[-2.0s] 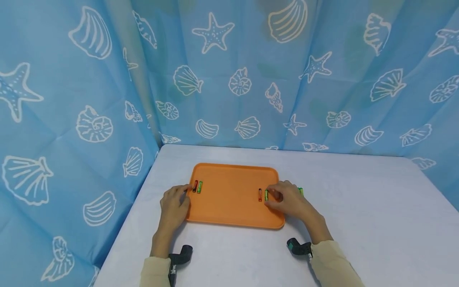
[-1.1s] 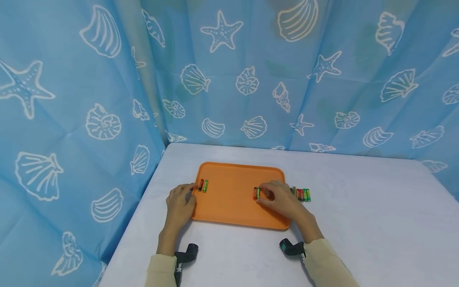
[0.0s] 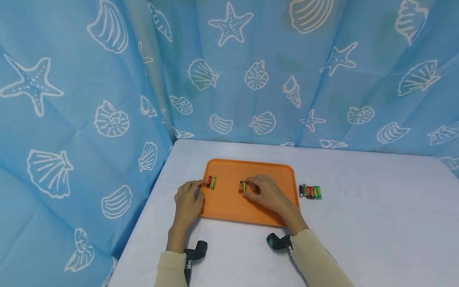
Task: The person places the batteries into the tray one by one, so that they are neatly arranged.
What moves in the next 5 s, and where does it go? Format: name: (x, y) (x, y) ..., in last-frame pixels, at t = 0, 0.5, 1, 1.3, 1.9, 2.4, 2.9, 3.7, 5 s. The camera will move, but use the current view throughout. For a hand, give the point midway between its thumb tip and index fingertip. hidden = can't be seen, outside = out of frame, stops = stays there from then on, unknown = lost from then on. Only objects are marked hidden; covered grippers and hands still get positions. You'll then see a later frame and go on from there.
orange-red battery: (241, 187) (231, 186) (225, 185) (221, 184) (215, 183) stops
green battery: (245, 187) (236, 186) (229, 185) (224, 185) (218, 184) stops
right hand: (247, 189) (239, 187) (232, 187) (227, 186) (222, 185) (221, 184) (222, 184) (237, 184) (313, 189)

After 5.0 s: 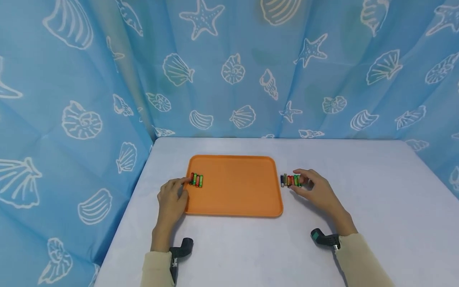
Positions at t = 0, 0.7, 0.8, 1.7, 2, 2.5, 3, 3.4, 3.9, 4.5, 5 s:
green battery: (300, 181) (300, 181) (300, 180) (300, 181) (300, 181) (294, 180) (261, 184) (248, 187) (231, 185) (215, 185) (207, 183)
right hand: (293, 179) (300, 180) (300, 180) (301, 181) (301, 181) (292, 179) (264, 184) (251, 187) (235, 185) (222, 185) (215, 183)

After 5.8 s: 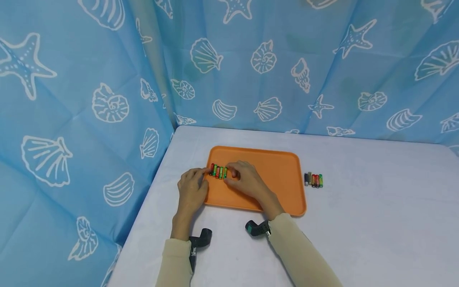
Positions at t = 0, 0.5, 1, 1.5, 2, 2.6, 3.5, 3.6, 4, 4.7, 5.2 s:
green battery: (225, 172) (246, 177) stops
right hand: (230, 173) (232, 173) (251, 173) (275, 177) (302, 177) (320, 179) (323, 183) stops

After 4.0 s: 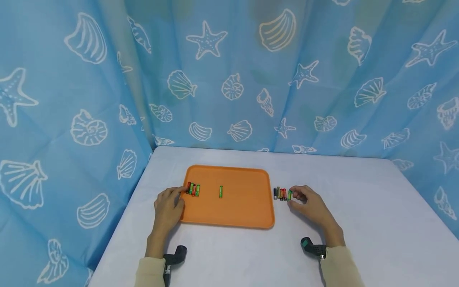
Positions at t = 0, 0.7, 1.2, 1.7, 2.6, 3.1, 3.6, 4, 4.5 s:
green battery: (221, 191) (221, 191) (221, 191) (221, 191) (221, 191) (220, 191) (210, 189) (203, 188) (201, 188)
green battery: (290, 195) (291, 195) (290, 194) (287, 187) (236, 193) (223, 191) (214, 190) (207, 188) (204, 188)
right hand: (291, 195) (292, 194) (292, 193) (286, 189) (238, 194) (226, 192) (217, 190) (211, 190) (208, 189)

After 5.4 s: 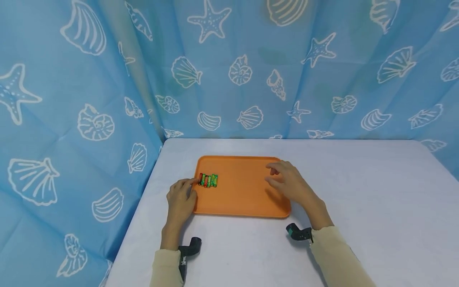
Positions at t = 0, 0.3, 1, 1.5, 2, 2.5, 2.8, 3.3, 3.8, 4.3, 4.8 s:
red and black battery: hidden hidden (300, 181) (303, 179) (279, 180) (262, 186) (258, 187) (243, 184) (231, 183) (225, 181) (221, 180)
right hand: (268, 173) (287, 175) (300, 181) (303, 179) (281, 180) (264, 188) (261, 189) (245, 186) (234, 184) (228, 182) (224, 181)

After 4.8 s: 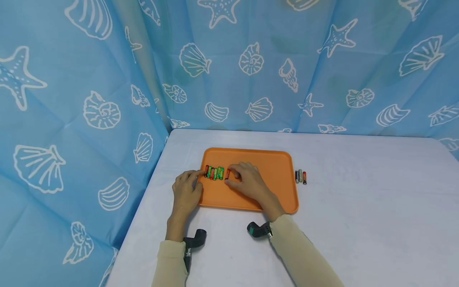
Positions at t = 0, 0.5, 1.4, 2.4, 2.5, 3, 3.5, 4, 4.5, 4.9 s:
red and black battery: (305, 177) (305, 177) (305, 177) (305, 177) (305, 177) (305, 177) (308, 177) (310, 176) (301, 170) (283, 175)
right hand: (231, 175) (229, 174) (237, 179) (284, 172) (289, 171) (303, 172) (307, 178) (309, 177) (298, 172) (282, 176)

